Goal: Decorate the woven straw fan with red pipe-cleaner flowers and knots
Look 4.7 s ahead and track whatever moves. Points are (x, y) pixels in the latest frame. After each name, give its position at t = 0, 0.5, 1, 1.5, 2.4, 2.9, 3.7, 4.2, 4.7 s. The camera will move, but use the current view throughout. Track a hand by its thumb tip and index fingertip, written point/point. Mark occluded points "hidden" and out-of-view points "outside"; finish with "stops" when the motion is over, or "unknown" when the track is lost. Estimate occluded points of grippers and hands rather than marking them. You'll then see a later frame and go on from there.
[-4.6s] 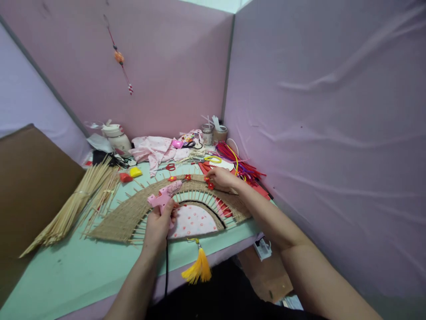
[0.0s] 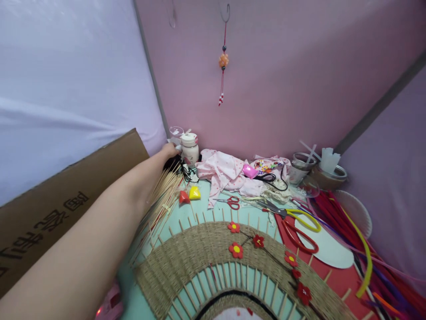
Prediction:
white tissue: (177, 147) (173, 137) (176, 148) stops
left hand: (182, 151)/(179, 148) (168, 138)/(170, 139) (179, 143)/(177, 140) (198, 161)/(201, 150) (296, 274)/(302, 271) (290, 271)/(301, 269) (293, 277)/(300, 270) (295, 299)/(287, 284) outside

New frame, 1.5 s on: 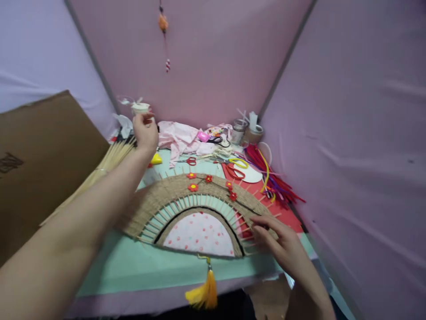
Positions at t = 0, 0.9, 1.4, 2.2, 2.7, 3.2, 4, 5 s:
left hand: (150, 123)/(152, 113) (229, 189)/(233, 189) (226, 189)/(232, 188) (227, 191)/(232, 188) (222, 193)/(220, 191) (238, 222)/(235, 217) (252, 254)/(243, 240) (248, 245)/(246, 245)
right hand: (254, 226)/(249, 220) (264, 235)/(257, 228) (263, 236)/(256, 230) (261, 239)/(254, 233) (254, 221)/(248, 215) (241, 198)/(234, 191) (252, 218)/(253, 208) (261, 158)/(263, 160)

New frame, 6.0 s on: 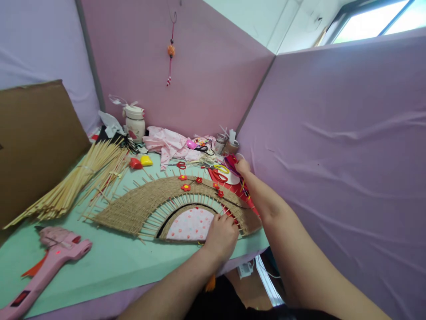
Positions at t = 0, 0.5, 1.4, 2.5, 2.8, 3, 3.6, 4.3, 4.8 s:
yellow pipe cleaner: hidden hidden (249, 176) (193, 192) (194, 187) (200, 183) (262, 144) (252, 178) (252, 177)
left hand: (238, 231)/(235, 233) (238, 231)/(235, 233) (240, 229)/(238, 231) (208, 206)/(204, 204) (210, 207)/(206, 205) (211, 208)/(207, 205) (216, 210)/(214, 211) (216, 214)/(215, 215) (216, 214)/(215, 214)

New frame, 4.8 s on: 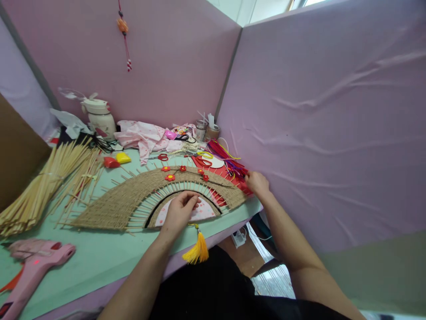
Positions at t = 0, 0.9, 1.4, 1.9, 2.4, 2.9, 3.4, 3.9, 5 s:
red pipe cleaner: (242, 176) (172, 179) (175, 178) (206, 202) (198, 211) (193, 211) (192, 203) (189, 206) (178, 220)
left hand: (199, 195)/(200, 197) (181, 185)/(182, 186) (186, 188)/(186, 191) (203, 204)/(210, 197) (208, 193)/(204, 196) (196, 190)/(192, 191) (190, 181)/(186, 185) (186, 185)/(184, 186) (191, 186)/(191, 190)
right hand: (247, 176)/(247, 178) (196, 209)/(199, 220) (198, 206)/(198, 209) (223, 204)/(223, 208) (215, 205)/(215, 203) (197, 193)/(198, 192) (189, 181)/(192, 183) (185, 183)/(189, 187) (194, 195)/(199, 198)

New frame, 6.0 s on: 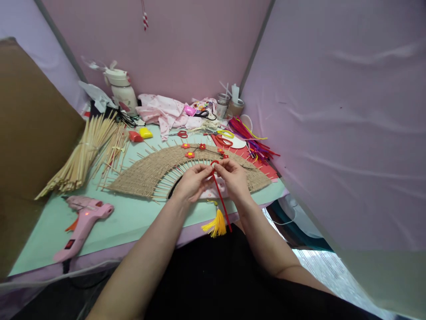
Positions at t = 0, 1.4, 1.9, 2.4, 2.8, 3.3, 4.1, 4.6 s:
red pipe cleaner: (219, 189) (217, 171) (220, 177) (227, 189) (226, 189) (227, 190) (236, 212) (227, 201)
left hand: (215, 166)/(210, 170) (219, 170)/(216, 169) (220, 172)/(216, 170) (222, 176)/(218, 171) (225, 181)/(222, 176) (224, 182)/(218, 175) (222, 180)/(218, 173) (219, 176)/(219, 172)
right hand: (215, 165)/(218, 166) (216, 175)/(218, 181) (219, 181)/(222, 187) (227, 176)/(222, 172) (226, 180)/(219, 179) (224, 180)/(220, 179) (222, 176)/(224, 181) (222, 171)/(224, 178)

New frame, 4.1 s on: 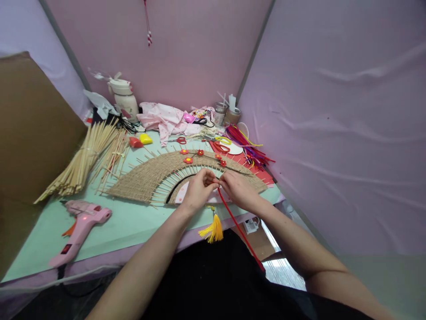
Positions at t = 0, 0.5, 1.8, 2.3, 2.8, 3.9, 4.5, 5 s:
red pipe cleaner: (232, 217) (224, 206) (216, 174) (219, 177) (218, 175) (232, 149) (199, 157) (201, 168)
left hand: (219, 185)/(215, 178) (216, 181)/(216, 177) (217, 176)/(215, 176) (223, 180)/(219, 182) (217, 174)/(215, 179) (216, 178)/(219, 182) stops
right hand: (219, 181)/(221, 186) (219, 177)/(221, 183) (219, 179)/(218, 182) (222, 181)/(220, 183) (226, 175)/(223, 174) (219, 172)/(219, 174) (219, 171)/(213, 174) (220, 173)/(215, 175)

